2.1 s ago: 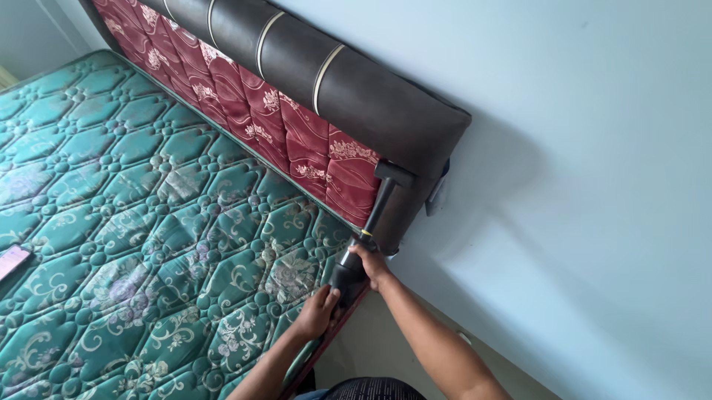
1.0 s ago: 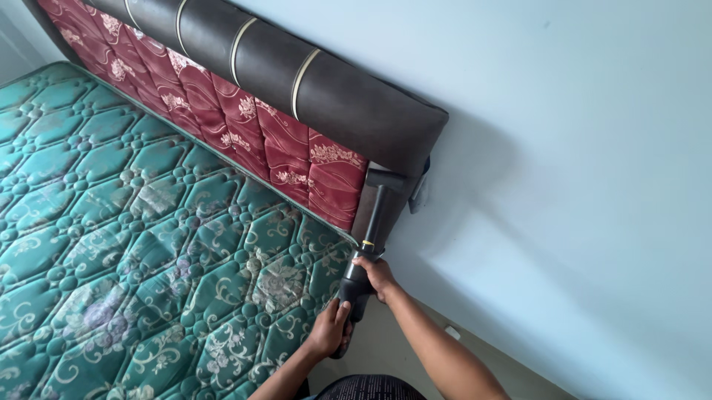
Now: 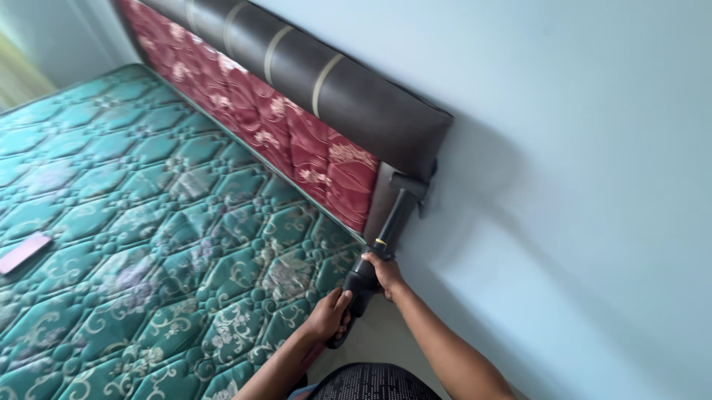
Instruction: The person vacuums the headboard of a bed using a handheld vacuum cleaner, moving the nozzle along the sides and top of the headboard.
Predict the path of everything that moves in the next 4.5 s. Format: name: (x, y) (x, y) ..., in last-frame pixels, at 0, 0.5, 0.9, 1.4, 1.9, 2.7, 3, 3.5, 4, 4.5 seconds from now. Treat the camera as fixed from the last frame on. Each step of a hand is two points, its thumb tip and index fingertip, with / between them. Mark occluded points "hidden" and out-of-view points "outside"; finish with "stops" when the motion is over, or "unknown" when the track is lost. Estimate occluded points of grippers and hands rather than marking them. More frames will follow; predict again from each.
black handheld vacuum cleaner: (368, 268) (343, 250) (348, 253) (372, 269) (394, 276) (415, 284) (402, 285) (417, 287) (450, 295) (472, 304)
left hand: (350, 291)/(350, 303) (324, 267)/(328, 277) (329, 269)/(330, 281) (361, 294)/(361, 301) (395, 308)/(397, 313) (428, 321)/(427, 328) (416, 321)/(415, 327) (430, 325)/(430, 334) (473, 334)/(474, 340) (503, 337)/(503, 344)
right hand: (366, 256)/(367, 258) (341, 233)/(340, 242) (348, 238)/(350, 245) (374, 255)/(372, 262) (395, 263)/(390, 270) (408, 266)/(406, 268) (395, 268)/(394, 271) (409, 271)/(407, 273) (440, 281)/(436, 280) (460, 288)/(452, 287)

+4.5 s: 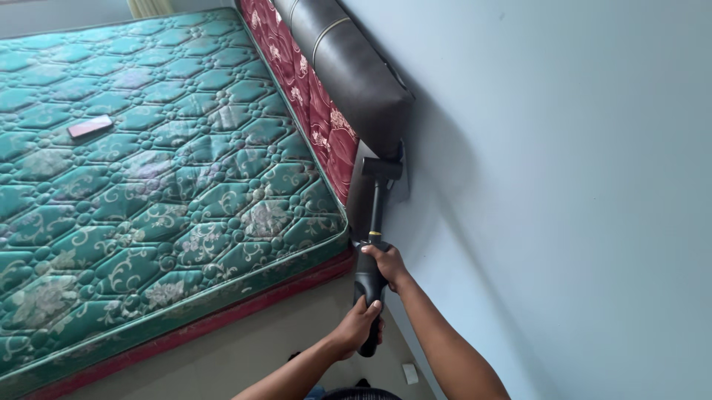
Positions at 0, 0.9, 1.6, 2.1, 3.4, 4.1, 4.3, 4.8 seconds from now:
black handheld vacuum cleaner: (369, 267) (349, 261) (343, 263) (337, 266) (336, 284) (339, 291) (337, 290) (333, 277)
left hand: (379, 301)/(379, 309) (363, 308)/(350, 303) (345, 324)/(346, 309) (344, 317)/(332, 302) (344, 318)/(336, 308) (352, 325)/(343, 318) (349, 328)/(339, 318) (346, 324)/(333, 309)
right hand: (365, 249)/(365, 251) (355, 243)/(349, 249) (353, 247)/(341, 251) (348, 250)/(334, 255) (336, 265)/(341, 273) (335, 274)/(339, 282) (335, 276)/(338, 282) (330, 263)/(341, 263)

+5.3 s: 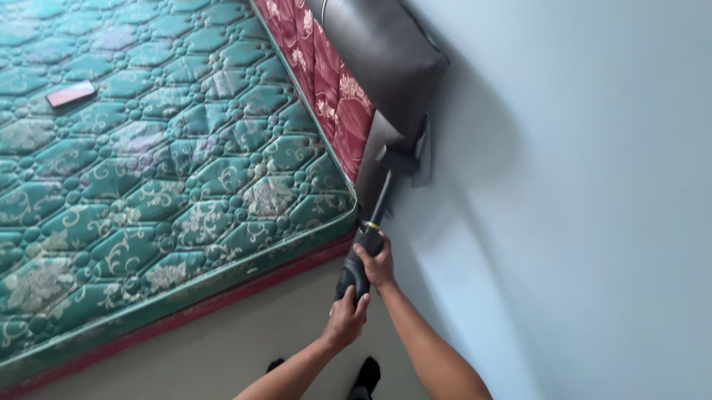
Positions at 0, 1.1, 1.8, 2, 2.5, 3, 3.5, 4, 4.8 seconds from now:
black handheld vacuum cleaner: (360, 253) (360, 283) (361, 291) (365, 289) (381, 284) (380, 275) (375, 274) (377, 273) (367, 260)
left hand: (369, 294)/(361, 296) (358, 311)/(357, 321) (355, 313)/(353, 318) (355, 305)/(359, 313) (363, 308)/(373, 318) (361, 298)/(369, 309) (354, 289)/(362, 309) (366, 303)/(368, 302) (349, 289)/(348, 284)
right hand: (356, 246)/(376, 232) (353, 273)/(369, 269) (353, 279)/(376, 277) (355, 277)/(377, 272) (372, 284)/(391, 270) (368, 272)/(391, 260) (366, 271)/(389, 260) (367, 269)/(387, 261) (360, 254)/(373, 253)

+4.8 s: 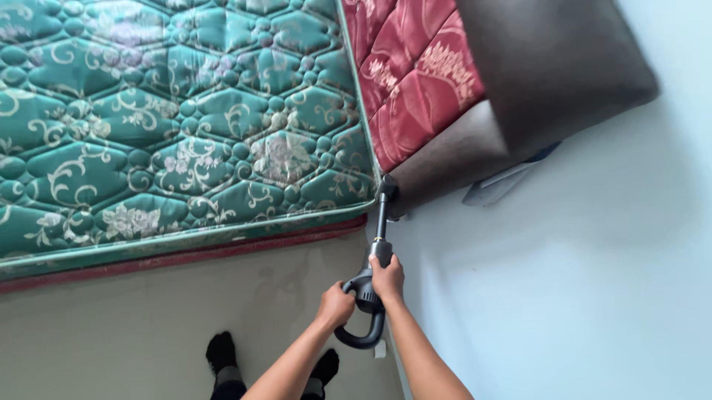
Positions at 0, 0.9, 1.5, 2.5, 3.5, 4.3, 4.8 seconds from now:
black handheld vacuum cleaner: (377, 264) (429, 258) (443, 262) (381, 270) (356, 264) (376, 237) (415, 251)
left hand: (348, 294)/(346, 285) (397, 293)/(387, 274) (408, 293)/(394, 274) (350, 299)/(344, 288) (326, 285)/(327, 282) (339, 263)/(332, 249) (373, 283)/(360, 266)
right hand: (371, 255)/(384, 256) (439, 241)/(434, 243) (436, 254)/(444, 251) (367, 266)/(396, 262) (344, 259)/(371, 259) (367, 229)/(383, 232) (410, 243)/(415, 244)

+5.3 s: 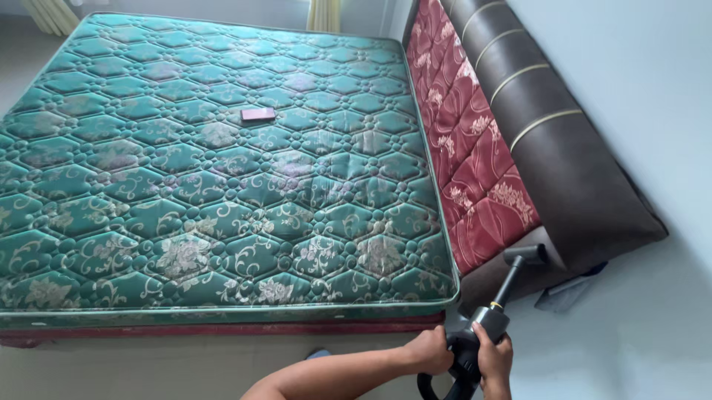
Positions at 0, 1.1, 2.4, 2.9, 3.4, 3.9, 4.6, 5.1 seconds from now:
black handheld vacuum cleaner: (484, 329) (431, 321) (453, 279) (457, 273) (451, 273) (434, 283) (418, 292) (414, 291)
left hand: (448, 353)/(437, 339) (398, 332)/(398, 330) (415, 290)/(417, 282) (426, 282)/(423, 277) (421, 282)/(414, 284) (402, 288)/(402, 288) (389, 296)/(384, 299) (382, 295)/(381, 297)
right hand: (476, 324)/(485, 326) (422, 314)/(441, 325) (448, 272)/(465, 281) (451, 268)/(469, 267) (445, 263)/(467, 266) (429, 272)/(454, 283) (411, 284)/(433, 298) (411, 281)/(429, 294)

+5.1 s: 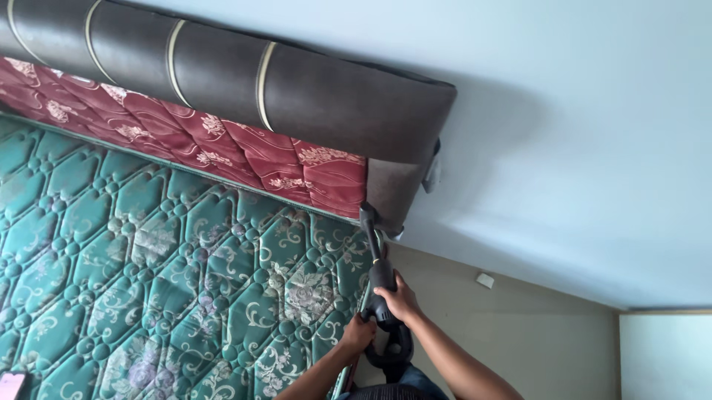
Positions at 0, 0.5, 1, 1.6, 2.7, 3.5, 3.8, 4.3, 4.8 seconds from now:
black handheld vacuum cleaner: (383, 284) (385, 278) (402, 285) (432, 286) (465, 294) (516, 278) (551, 261) (508, 281) (508, 281)
left hand: (375, 323)/(374, 323) (375, 321)/(361, 313) (394, 331)/(407, 334) (473, 348)/(474, 329) (531, 344)/(502, 338) (588, 307)/(567, 311) (631, 293)/(604, 299) (567, 310)/(558, 302) (570, 314)/(558, 305)
right hand: (376, 289)/(391, 268) (384, 286)/(394, 259) (393, 284)/(400, 273) (439, 266)/(421, 280) (464, 265)/(440, 284) (504, 245)/(484, 269) (534, 226)/(512, 256) (495, 251)/(485, 278) (497, 251)/(487, 278)

